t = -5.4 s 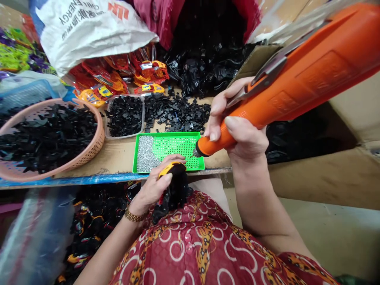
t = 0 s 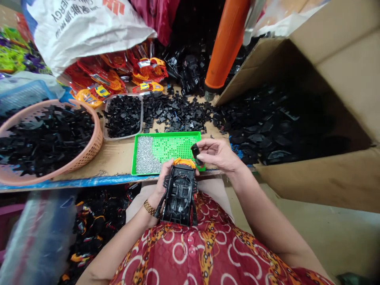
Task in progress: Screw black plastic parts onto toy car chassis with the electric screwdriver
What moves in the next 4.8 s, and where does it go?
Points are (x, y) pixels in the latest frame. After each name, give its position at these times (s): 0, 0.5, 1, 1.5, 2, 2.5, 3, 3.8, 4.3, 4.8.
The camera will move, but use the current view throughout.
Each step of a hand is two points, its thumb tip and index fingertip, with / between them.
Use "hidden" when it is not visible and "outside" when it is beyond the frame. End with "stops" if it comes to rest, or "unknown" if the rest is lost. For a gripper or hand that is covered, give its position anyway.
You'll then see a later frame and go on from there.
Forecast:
black and orange toy car chassis: (180, 193) (181, 190) (178, 189) (180, 190) (182, 192) (184, 195) (185, 195) (187, 196) (187, 197) (125, 236)
curved black plastic part: (196, 153) (198, 151) (192, 148) (191, 156) (192, 164) (196, 165) (213, 152) (215, 153) (212, 155) (167, 191)
left hand: (178, 155)/(197, 166) (178, 154)/(195, 168) (172, 155)/(183, 153) (173, 157)/(183, 151) unknown
right hand: (196, 158)/(195, 149) (200, 149)/(192, 152) (186, 150)/(190, 152) (192, 157)/(182, 151) (193, 163)/(191, 162) (195, 166)/(193, 164) (214, 151)/(215, 156) (219, 152)/(220, 156) (215, 153)/(215, 158) (167, 196)/(170, 193)

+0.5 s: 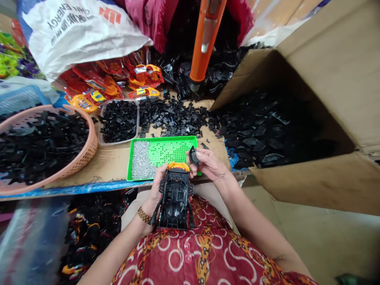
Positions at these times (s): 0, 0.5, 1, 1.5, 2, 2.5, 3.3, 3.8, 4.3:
black and orange toy car chassis: (176, 196) (174, 194) (176, 196) (178, 198) (180, 201) (181, 201) (183, 202) (182, 203) (119, 246)
curved black plastic part: (194, 156) (188, 153) (186, 161) (187, 169) (191, 171) (209, 156) (211, 157) (207, 159) (163, 197)
left hand: (174, 159)/(191, 173) (168, 160)/(179, 158) (168, 163)/(178, 156) unknown
right hand: (195, 154)/(188, 157) (182, 156)/(186, 157) (187, 162)/(177, 156) (188, 168)/(187, 168) (191, 171)/(188, 170) (210, 155)/(211, 160) (215, 157)/(216, 160) (211, 158)/(210, 162) (163, 202)/(166, 199)

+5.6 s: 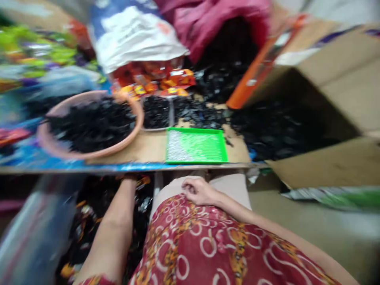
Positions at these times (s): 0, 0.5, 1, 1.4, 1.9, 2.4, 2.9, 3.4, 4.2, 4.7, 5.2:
black and orange toy car chassis: hidden hidden (195, 164) (211, 161) (223, 169) (222, 172) (222, 173) (224, 175) (227, 176) (234, 179) (234, 182)
curved black plastic part: hidden hidden hidden hidden (257, 132) (239, 137) (226, 151) (224, 154) (228, 157) (235, 161) (234, 164)
right hand: (186, 193)/(183, 191) (270, 150)/(266, 150) (271, 138)/(267, 137) (267, 141)/(273, 140) (258, 137)/(256, 127) (241, 143)/(239, 136) (229, 153)/(225, 150) (228, 155)/(224, 155) (231, 158)/(228, 159) (234, 162)/(241, 163) (235, 169)/(237, 163)

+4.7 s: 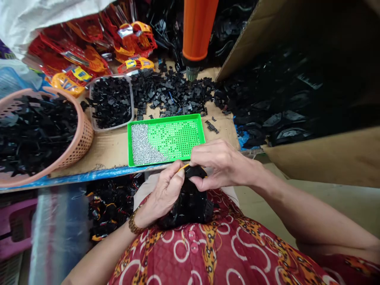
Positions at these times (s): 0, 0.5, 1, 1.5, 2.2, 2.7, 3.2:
black and orange toy car chassis: (189, 199) (190, 203) (194, 206) (194, 207) (193, 205) (184, 198) (183, 199)
curved black plastic part: (195, 172) (195, 175) (199, 178) (197, 178) (194, 179) (188, 173) (184, 174)
left hand: (184, 169)/(182, 181) (188, 172)/(184, 185) (194, 174)/(193, 187) (194, 176)/(192, 189) (192, 177)/(184, 191) (181, 168)/(176, 180) (178, 168)/(176, 180)
right hand: (192, 174)/(203, 174) (196, 182)/(199, 174) (197, 185)/(206, 175) (195, 183)/(202, 174) (191, 184)/(200, 175) (191, 164)/(190, 170) (191, 184)/(191, 174)

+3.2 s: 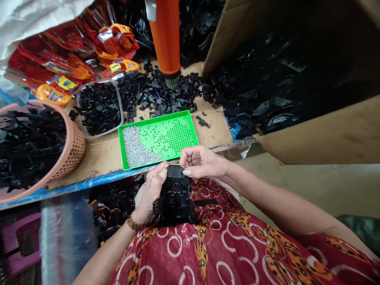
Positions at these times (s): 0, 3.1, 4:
black and orange toy car chassis: (176, 196) (173, 194) (179, 213)
curved black plastic part: (176, 172) (174, 159) (185, 176)
left hand: (169, 167)/(170, 178) (173, 156)/(166, 163) (187, 179)/(178, 188)
right hand: (181, 180)/(183, 171) (172, 156)/(186, 162) (189, 186)/(197, 170)

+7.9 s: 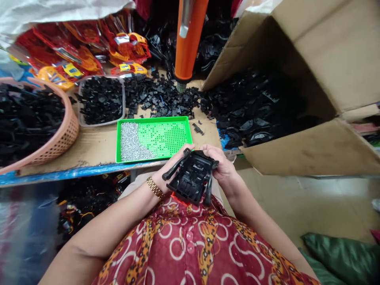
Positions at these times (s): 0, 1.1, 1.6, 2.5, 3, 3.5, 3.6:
orange electric screwdriver: (190, 40) outside (207, 38) (173, 79) (179, 85) (176, 88) (177, 81)
black and orange toy car chassis: (192, 177) (145, 182) (148, 178) (147, 176) (146, 176) (145, 180) (146, 180)
curved black plastic part: (201, 155) (145, 151) (147, 155) (147, 154) (146, 154) stops
left hand: (202, 147)/(195, 157) (142, 148)/(149, 155) (145, 155)/(148, 162) (145, 154)/(146, 165) (144, 155)/(143, 167) (143, 156)/(146, 165) (144, 157)/(147, 165)
right hand: (201, 151)/(203, 154) (170, 38)/outside (164, 74)/(174, 64) (136, 102)/(151, 97) (145, 109)/(155, 99) (144, 110)/(154, 99) (143, 105)/(155, 96)

